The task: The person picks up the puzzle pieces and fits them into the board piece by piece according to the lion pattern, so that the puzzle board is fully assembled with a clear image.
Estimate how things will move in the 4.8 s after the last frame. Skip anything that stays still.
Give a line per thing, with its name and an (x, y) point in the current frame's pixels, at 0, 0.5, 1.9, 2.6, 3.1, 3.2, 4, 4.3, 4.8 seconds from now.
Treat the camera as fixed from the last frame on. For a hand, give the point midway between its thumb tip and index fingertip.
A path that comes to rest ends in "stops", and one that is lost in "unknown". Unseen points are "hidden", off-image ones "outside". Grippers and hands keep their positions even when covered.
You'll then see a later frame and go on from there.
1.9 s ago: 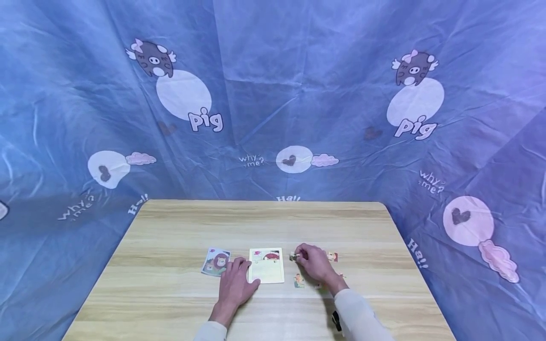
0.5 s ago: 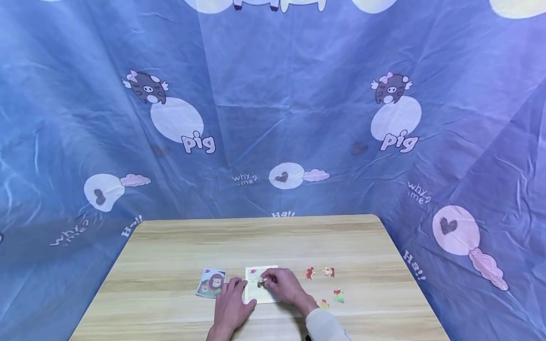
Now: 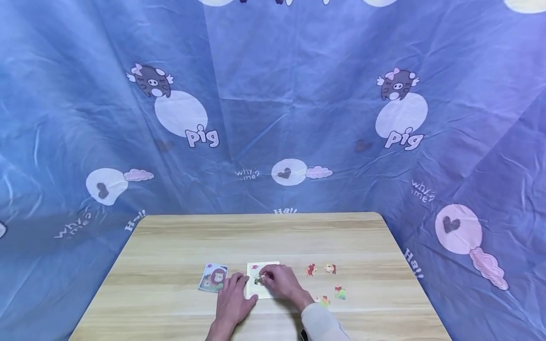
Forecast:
right hand: (265, 281) (259, 280) (255, 281) (267, 277) (281, 273) (283, 272) (303, 268) (310, 269) (317, 271)

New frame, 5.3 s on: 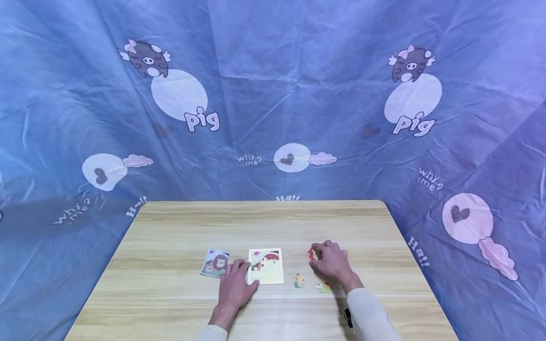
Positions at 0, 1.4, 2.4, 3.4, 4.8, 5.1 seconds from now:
red lion mane puzzle piece: (311, 255) (301, 251) (286, 253) (272, 257) (260, 254) (259, 255)
left hand: (258, 275) (256, 271) (255, 271) (256, 271) (252, 264) (252, 264)
right hand: (317, 257) (306, 253) (296, 257) (278, 264) (263, 258) (262, 258)

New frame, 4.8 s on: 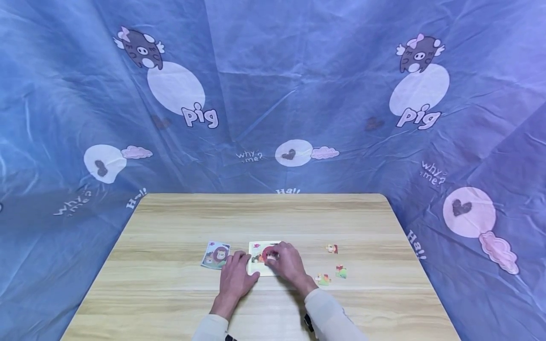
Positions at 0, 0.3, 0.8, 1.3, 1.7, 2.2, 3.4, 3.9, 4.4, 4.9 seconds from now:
right hand: (269, 261) (268, 261) (269, 263) (276, 256) (285, 254) (301, 248) (333, 248) stops

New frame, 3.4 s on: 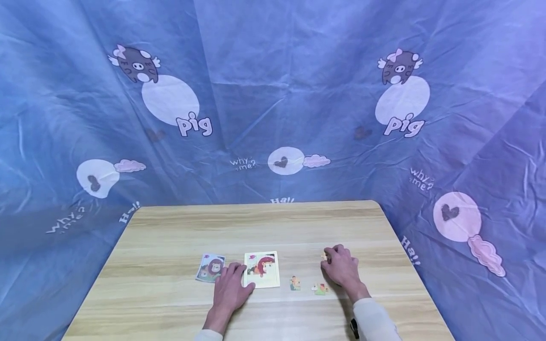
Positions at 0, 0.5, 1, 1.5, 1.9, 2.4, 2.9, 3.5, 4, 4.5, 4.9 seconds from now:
yellow and red lion face puzzle piece: (325, 257) (326, 256) (326, 255) (325, 255) (321, 255) (304, 260) (285, 262) (276, 264) (268, 265) stops
right hand: (330, 258) (332, 258) (331, 259) (330, 258) (325, 256) (309, 261) (290, 263) (280, 264) (273, 266) stops

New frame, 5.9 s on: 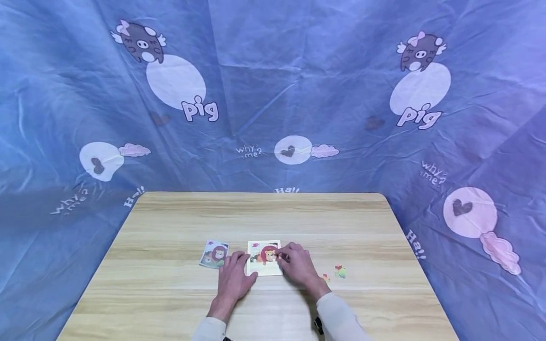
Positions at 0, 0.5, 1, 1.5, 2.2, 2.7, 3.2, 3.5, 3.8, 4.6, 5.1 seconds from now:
orange and teal puzzle piece: (297, 273) (297, 273) (297, 273) (299, 273) (299, 272) (299, 272) (295, 270) (289, 269) (282, 266) (262, 265) (256, 265)
right hand: (281, 261) (291, 263) (299, 274) (303, 276) (303, 276) (304, 280) (300, 273) (296, 271) (288, 270) (269, 268) (262, 268)

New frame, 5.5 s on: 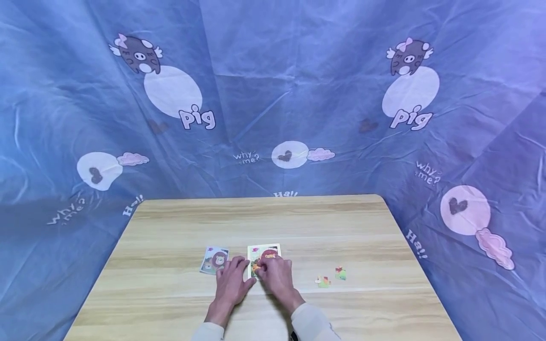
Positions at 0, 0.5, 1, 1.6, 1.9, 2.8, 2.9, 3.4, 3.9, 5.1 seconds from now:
right hand: (260, 272) (259, 271) (257, 270) (259, 271) (263, 272) (301, 283) (305, 283) (317, 284) (323, 284) (317, 278)

